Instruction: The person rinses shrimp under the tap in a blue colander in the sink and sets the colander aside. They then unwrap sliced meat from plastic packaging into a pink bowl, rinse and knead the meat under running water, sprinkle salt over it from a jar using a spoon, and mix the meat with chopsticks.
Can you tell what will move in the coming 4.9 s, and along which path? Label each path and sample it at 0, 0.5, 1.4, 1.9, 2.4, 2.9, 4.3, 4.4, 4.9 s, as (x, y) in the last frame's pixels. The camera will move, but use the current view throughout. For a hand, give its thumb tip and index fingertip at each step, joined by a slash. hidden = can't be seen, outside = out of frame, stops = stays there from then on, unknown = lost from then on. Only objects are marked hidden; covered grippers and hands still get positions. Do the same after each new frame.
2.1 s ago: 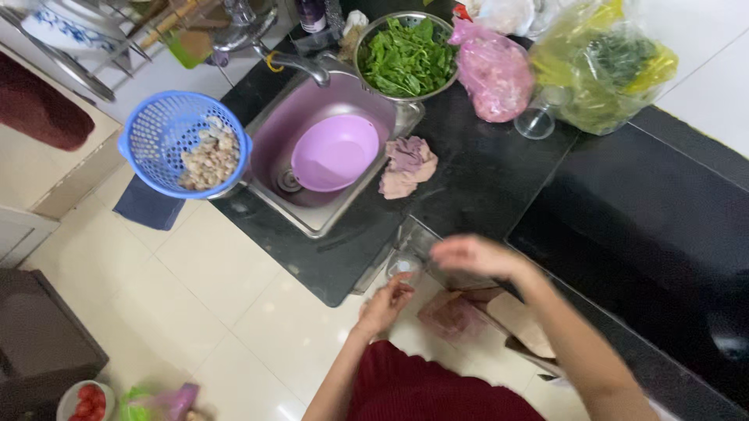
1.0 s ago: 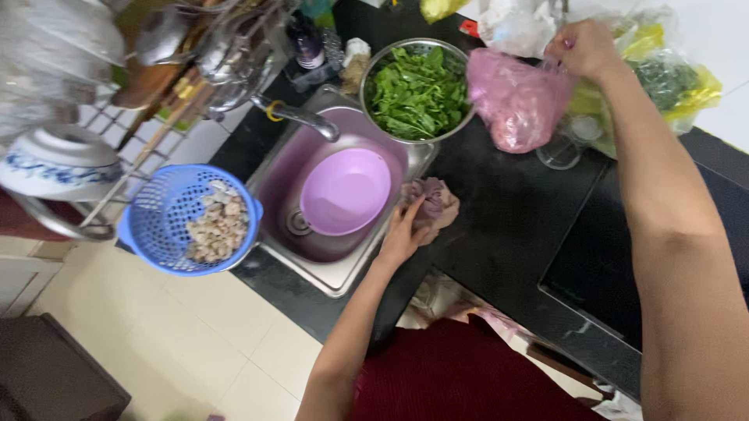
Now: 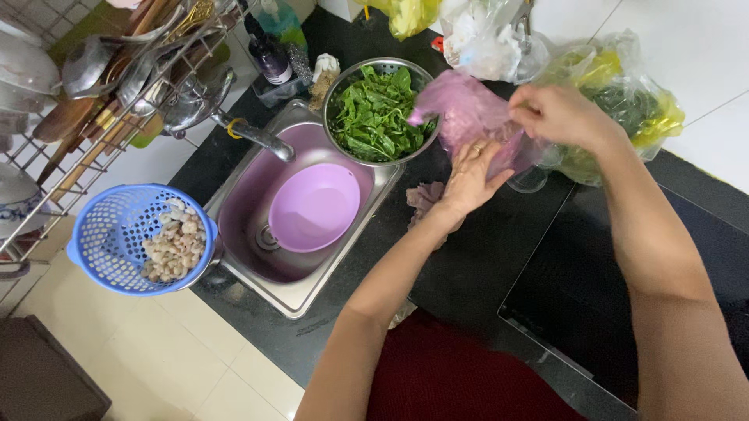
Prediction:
pink plastic bag: (477, 119) (484, 146) (514, 166) (507, 218) (503, 208) (507, 213) (488, 226) stops
clear plastic meat bag: hidden hidden hidden (490, 243) (476, 241) (478, 236) (403, 205) (386, 211) (362, 240)
sliced raw meat: hidden hidden hidden (490, 243) (476, 243) (478, 237) (401, 227) (387, 231) (369, 252)
left hand: (511, 172)/(502, 141) (522, 200)/(520, 187) (488, 186)/(487, 180) (468, 292)/(471, 285) (473, 310)/(488, 279) (464, 291)/(446, 269) (393, 249)/(355, 202) (390, 247)/(347, 192) (363, 235)/(352, 222)
right hand: (512, 115)/(511, 114) (456, 90)/(440, 83) (602, 59)/(588, 66) (598, 186)/(586, 161) (505, 235)/(507, 230) (470, 262)/(463, 244) (414, 151)/(418, 163) (386, 156)/(395, 169) (343, 209)/(345, 214)

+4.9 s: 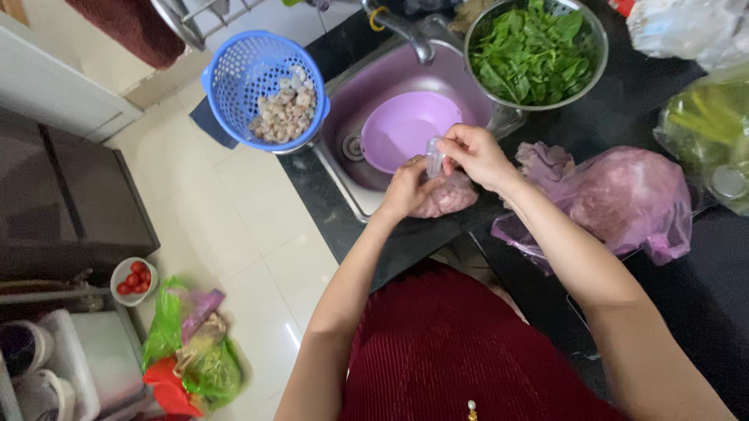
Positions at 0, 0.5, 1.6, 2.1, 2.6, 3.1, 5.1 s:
clear plastic meat bag: (441, 185) (433, 191) (414, 152) (407, 142) (407, 127) (413, 115) (429, 211)
sliced raw meat: (445, 199) (433, 200) (412, 154) (409, 154) stops
left hand: (442, 181)/(436, 165) (405, 173)/(400, 172) (406, 161)/(389, 161) (381, 124)/(381, 127) (372, 113)/(372, 121) (377, 93)/(376, 100) (408, 210)/(406, 225)
right hand: (439, 146)/(438, 152) (448, 177)/(448, 171) (429, 140)/(432, 129) (420, 117)/(421, 105) (431, 98)/(435, 98) (449, 81)/(449, 88) (375, 13)/(371, 3)

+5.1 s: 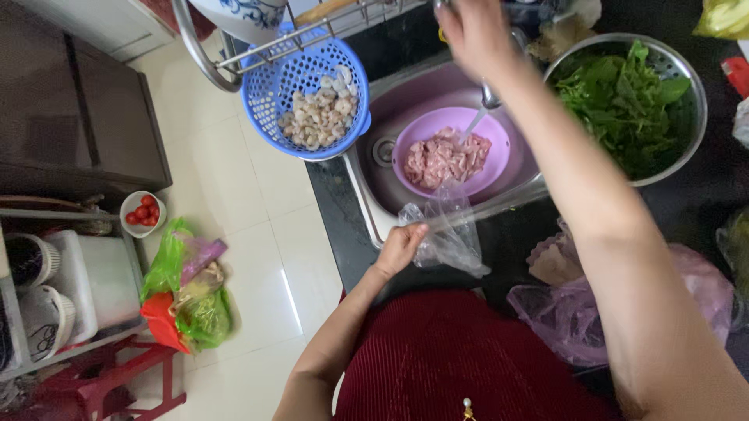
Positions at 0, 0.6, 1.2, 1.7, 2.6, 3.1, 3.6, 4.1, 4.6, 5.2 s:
clear plastic meat bag: (447, 232) (442, 242) (441, 245) (439, 240) (442, 246) (441, 240) (450, 224) (448, 171) (460, 150) (453, 158)
sliced raw meat: (445, 159) (432, 168) (446, 159) (446, 157) (447, 150) stops
left hand: (425, 226)/(420, 239) (417, 244)/(411, 257) (417, 249)/(410, 261) (412, 239)/(408, 251) (416, 244)/(409, 256) (416, 244)/(409, 255) (439, 236)/(433, 230) (438, 145)/(426, 144) (428, 139)/(424, 128) (453, 193)/(438, 144)
right hand: (446, 11)/outside (441, 183)/(419, 151) (460, 145)/(457, 134) (449, 128)/(444, 129) (427, 174)/(412, 169) (449, 151)/(450, 136) (458, 121)/(440, 112) (453, 166)/(450, 140) (484, 131)/(488, 131) (463, 166)/(461, 149)

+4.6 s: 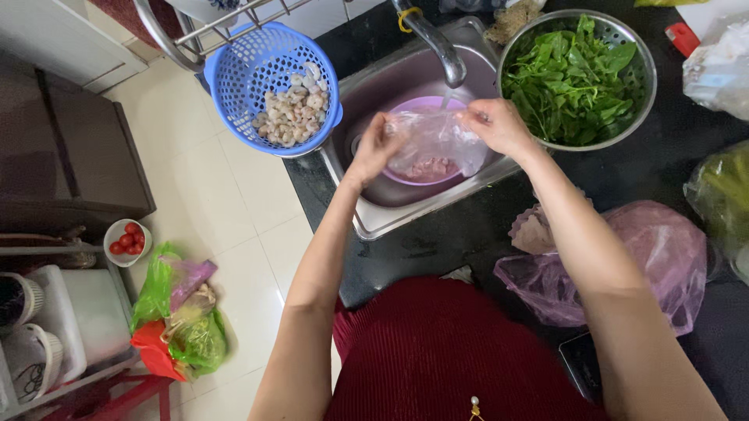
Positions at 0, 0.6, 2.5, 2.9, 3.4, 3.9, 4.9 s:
clear plastic meat bag: (435, 140) (430, 149) outside outside hidden hidden hidden
left hand: (403, 133)/(399, 123) (434, 182)/(414, 136) (445, 123)/(445, 119) (441, 125)/(442, 119) (451, 130)/(447, 105) (429, 186)/(416, 141) (438, 166)/(440, 145)
right hand: (456, 119)/(460, 120) (441, 156)/(437, 140) outside outside outside (436, 169)/(425, 138) (439, 143)/(433, 141)

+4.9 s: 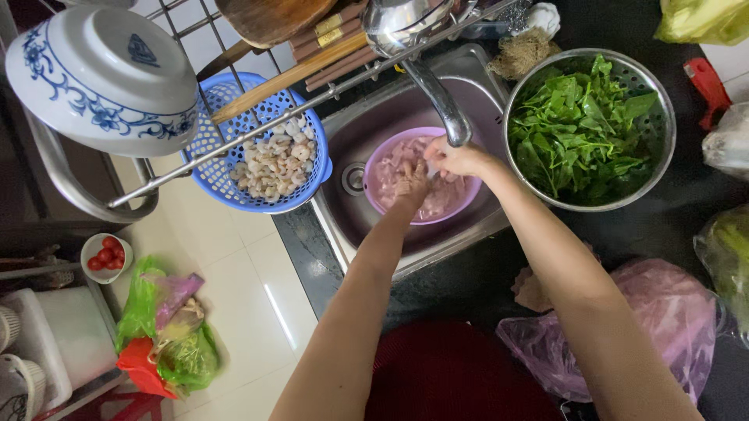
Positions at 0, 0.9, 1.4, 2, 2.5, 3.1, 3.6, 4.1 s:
left hand: (433, 182)/(436, 159) (435, 154)/(443, 135) (442, 139)/(450, 134) (386, 164)/(376, 142) (367, 182)/(364, 174) stops
right hand: (435, 162)/(428, 159) (458, 131)/(453, 127) unknown

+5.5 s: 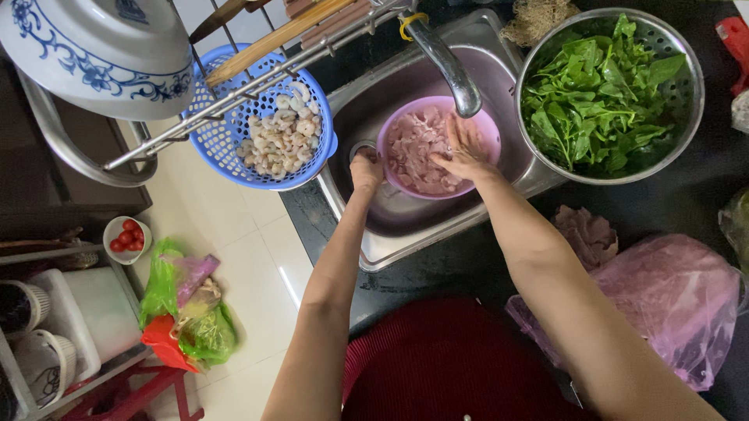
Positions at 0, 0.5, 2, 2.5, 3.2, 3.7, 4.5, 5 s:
sliced raw meat: (424, 150) (426, 148) (433, 144) (433, 143) (436, 145) stops
left hand: (383, 151)/(376, 150) (395, 154)/(374, 147) (408, 140)/(383, 135) (401, 147)/(381, 132) (403, 141)/(380, 137) (412, 134)/(382, 139) (413, 129)/(386, 133) (416, 127)/(389, 129)

